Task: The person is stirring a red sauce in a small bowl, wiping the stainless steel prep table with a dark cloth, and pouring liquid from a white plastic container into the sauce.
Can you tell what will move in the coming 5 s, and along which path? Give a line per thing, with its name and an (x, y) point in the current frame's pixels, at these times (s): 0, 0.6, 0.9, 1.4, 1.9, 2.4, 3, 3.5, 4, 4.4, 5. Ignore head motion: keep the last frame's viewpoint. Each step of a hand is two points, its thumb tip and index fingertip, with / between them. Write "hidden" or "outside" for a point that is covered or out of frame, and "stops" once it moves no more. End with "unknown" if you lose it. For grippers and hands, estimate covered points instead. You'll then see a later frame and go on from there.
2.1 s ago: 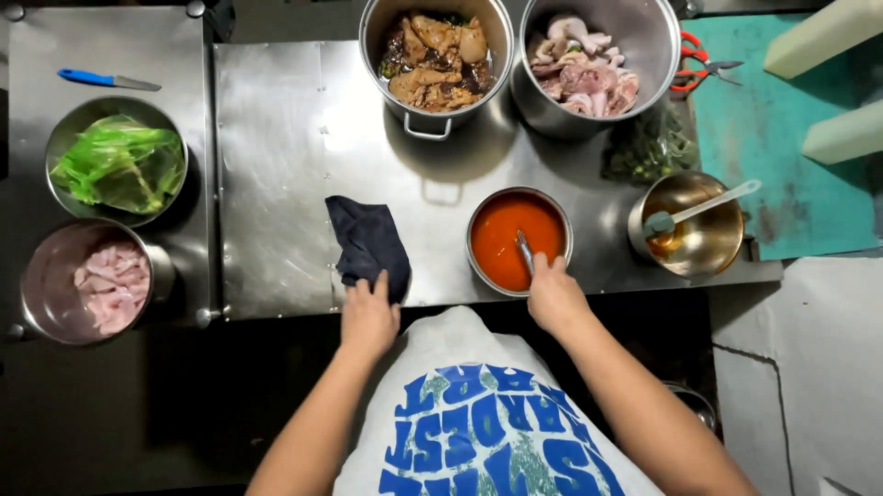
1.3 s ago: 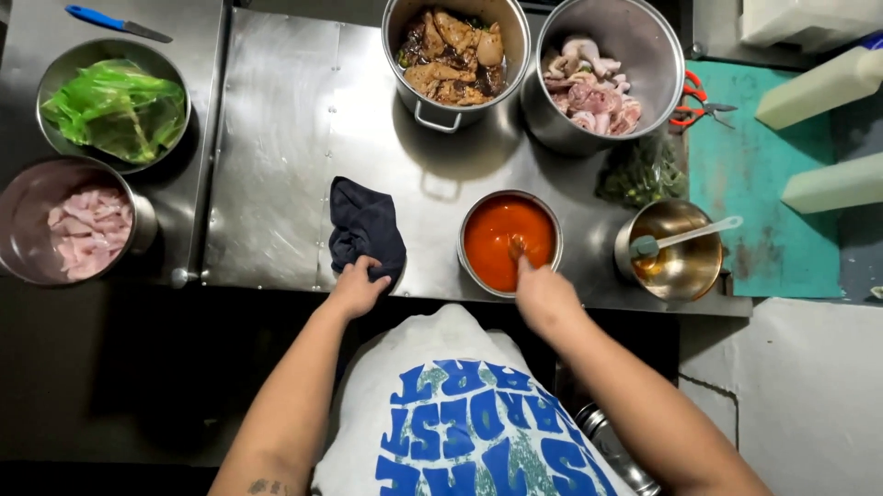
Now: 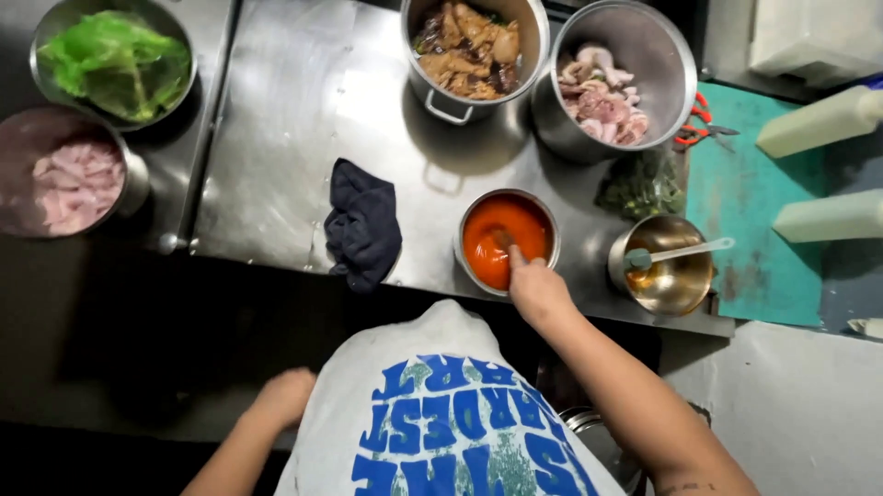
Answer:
metal whisk: (512, 251) (520, 255) (520, 255) (515, 247) (516, 243) (532, 243) (535, 271) (520, 264) (523, 255) (522, 267) (522, 247)
left hand: (313, 393)/(307, 394) (282, 376)/(287, 392) (287, 373)/(286, 385) (302, 361)/(302, 374) (305, 365)/(306, 374) (309, 363)/(304, 370) (310, 365)/(306, 371) (313, 359)/(310, 366) (316, 355)/(312, 359) (313, 349)/(310, 380) (316, 359)/(311, 376)
right hand: (524, 279)/(516, 243) (527, 281)/(521, 252) (528, 283)/(521, 256) (519, 270)/(507, 230) (526, 266)/(519, 235) (559, 255)/(533, 249) (553, 291)/(546, 288) (539, 293)/(533, 281) (542, 280)/(528, 255) (534, 282)/(516, 266) (542, 270)/(529, 251)

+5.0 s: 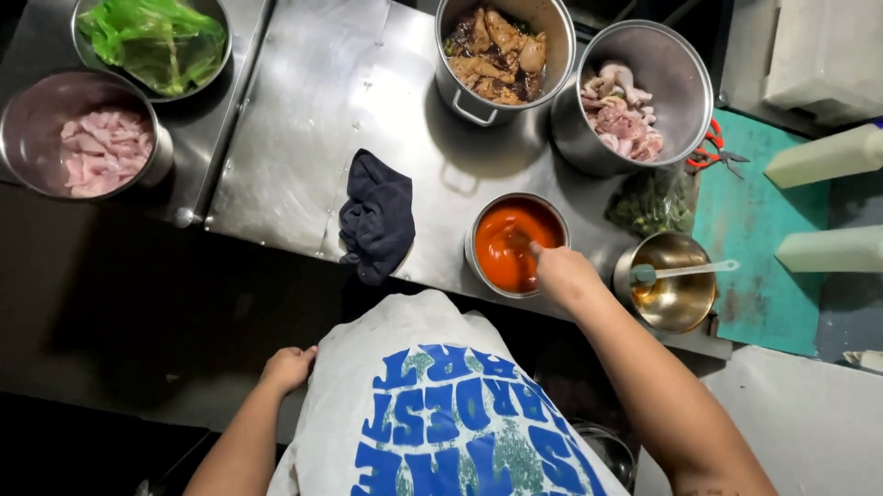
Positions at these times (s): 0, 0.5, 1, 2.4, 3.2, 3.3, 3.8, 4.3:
metal whisk: (533, 248) (527, 245) (532, 241) (523, 266) (520, 253) (531, 253) (530, 243) (533, 238)
right hand: (551, 271)/(539, 253) (546, 263)/(542, 263) (549, 260)/(544, 253) (539, 281)/(535, 283) (538, 270)/(532, 270) (539, 268)/(536, 275) (541, 264)/(538, 262) (548, 261)/(549, 258)

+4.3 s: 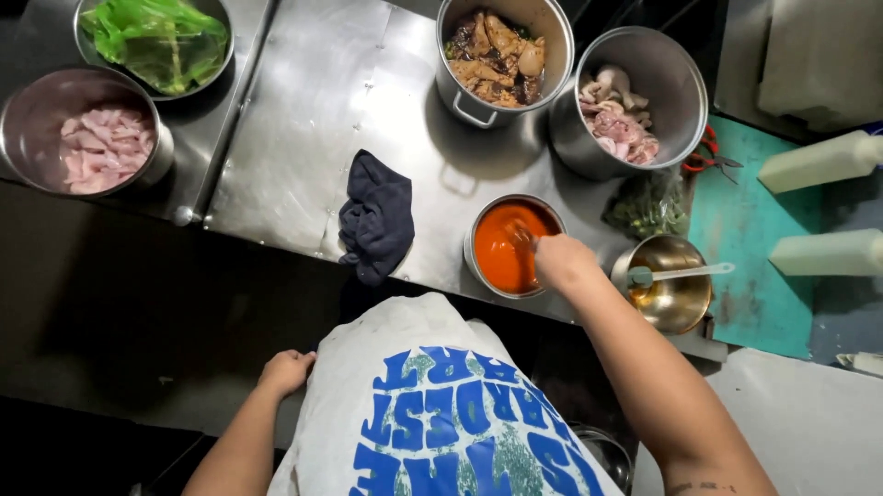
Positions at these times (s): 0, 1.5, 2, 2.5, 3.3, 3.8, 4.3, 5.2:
metal whisk: (531, 241) (526, 266) (527, 272) (527, 265) (532, 260) (549, 233) (541, 278) (531, 261)
right hand: (546, 264)/(546, 261) (537, 288)/(541, 284) (536, 292)/(536, 293) (537, 290)/(537, 288) (542, 280)/(538, 278) (572, 248)/(559, 243) (558, 295)/(547, 287) (551, 291)/(542, 277)

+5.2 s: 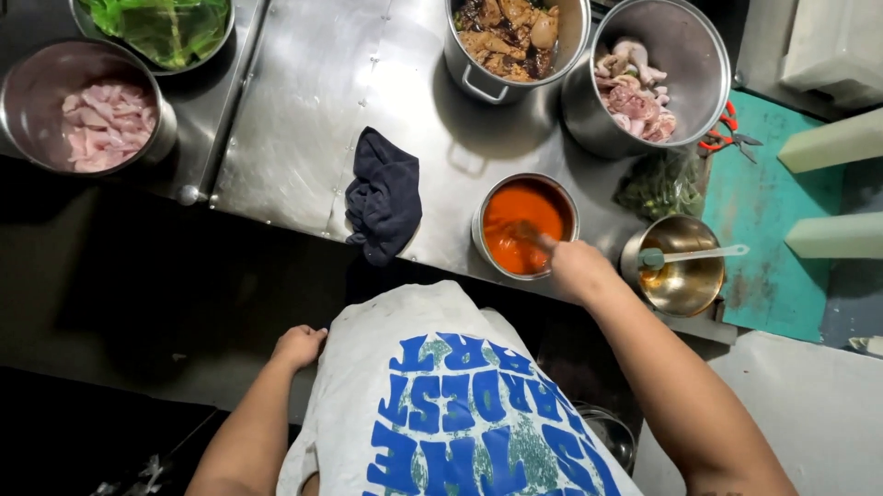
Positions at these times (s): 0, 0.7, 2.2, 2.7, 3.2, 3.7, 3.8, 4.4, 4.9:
metal whisk: (542, 241) (541, 250) (525, 256) (535, 245) (538, 244) (542, 242) (532, 239) (546, 239) (532, 254)
right hand: (562, 272)/(553, 258) (551, 278)/(547, 268) (533, 283)/(523, 255) (545, 268)/(534, 259) (545, 272)/(540, 264) (552, 268)/(546, 264) (548, 259)/(532, 249) (566, 269)/(561, 265) (544, 272)/(537, 264)

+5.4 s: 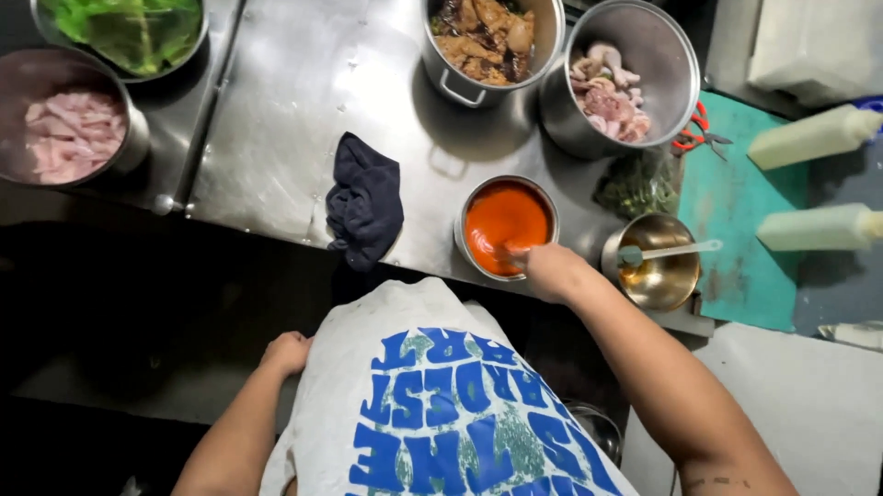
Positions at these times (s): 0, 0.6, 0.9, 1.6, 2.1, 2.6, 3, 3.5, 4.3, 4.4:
metal whisk: (519, 255) (521, 243) (516, 247) (539, 218) (533, 235) (534, 238) (531, 252) (538, 255) (526, 254) (534, 246)
left hand: (318, 338)/(309, 348) (315, 346)/(308, 354) (318, 342)/(310, 351) (312, 343)/(304, 354) (318, 345)/(310, 358) (316, 344)/(308, 354) (317, 345)/(308, 357) stops
right hand: (529, 268)/(512, 260) (532, 261)/(525, 259) (529, 256)/(521, 251) (537, 220)/(533, 211) (529, 235)/(524, 230) (525, 237)/(526, 228) (533, 270)/(552, 261) (551, 263)/(541, 263) (541, 267)/(532, 266) (550, 266)/(549, 268)

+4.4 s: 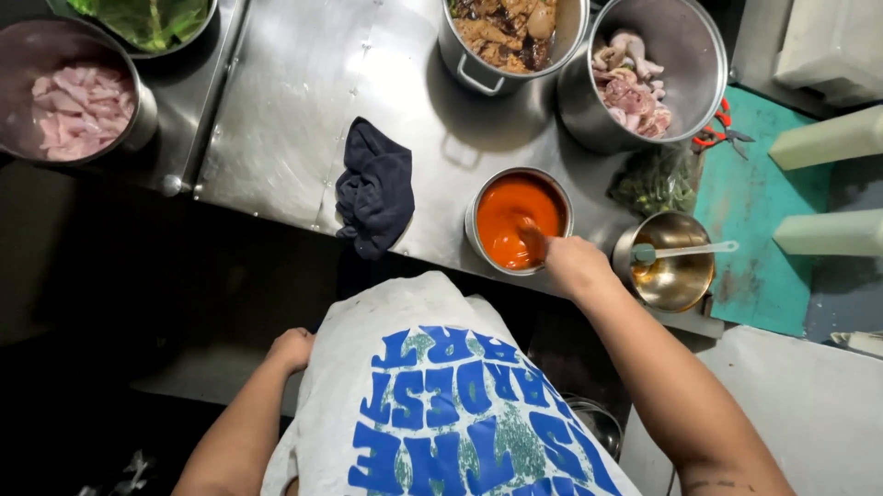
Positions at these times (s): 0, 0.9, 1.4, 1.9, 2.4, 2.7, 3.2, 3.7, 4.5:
metal whisk: (541, 241) (528, 260) (530, 261) (534, 259) (534, 247) (527, 249) (524, 246) (525, 246) (524, 231)
right hand: (557, 262)/(555, 264) (543, 273)/(536, 271) (534, 266)/(532, 266) (544, 272)/(543, 271) (546, 270)/(537, 259) (538, 267)/(531, 262) (537, 265)/(535, 261) (537, 262)/(533, 262) (536, 250)/(534, 247)

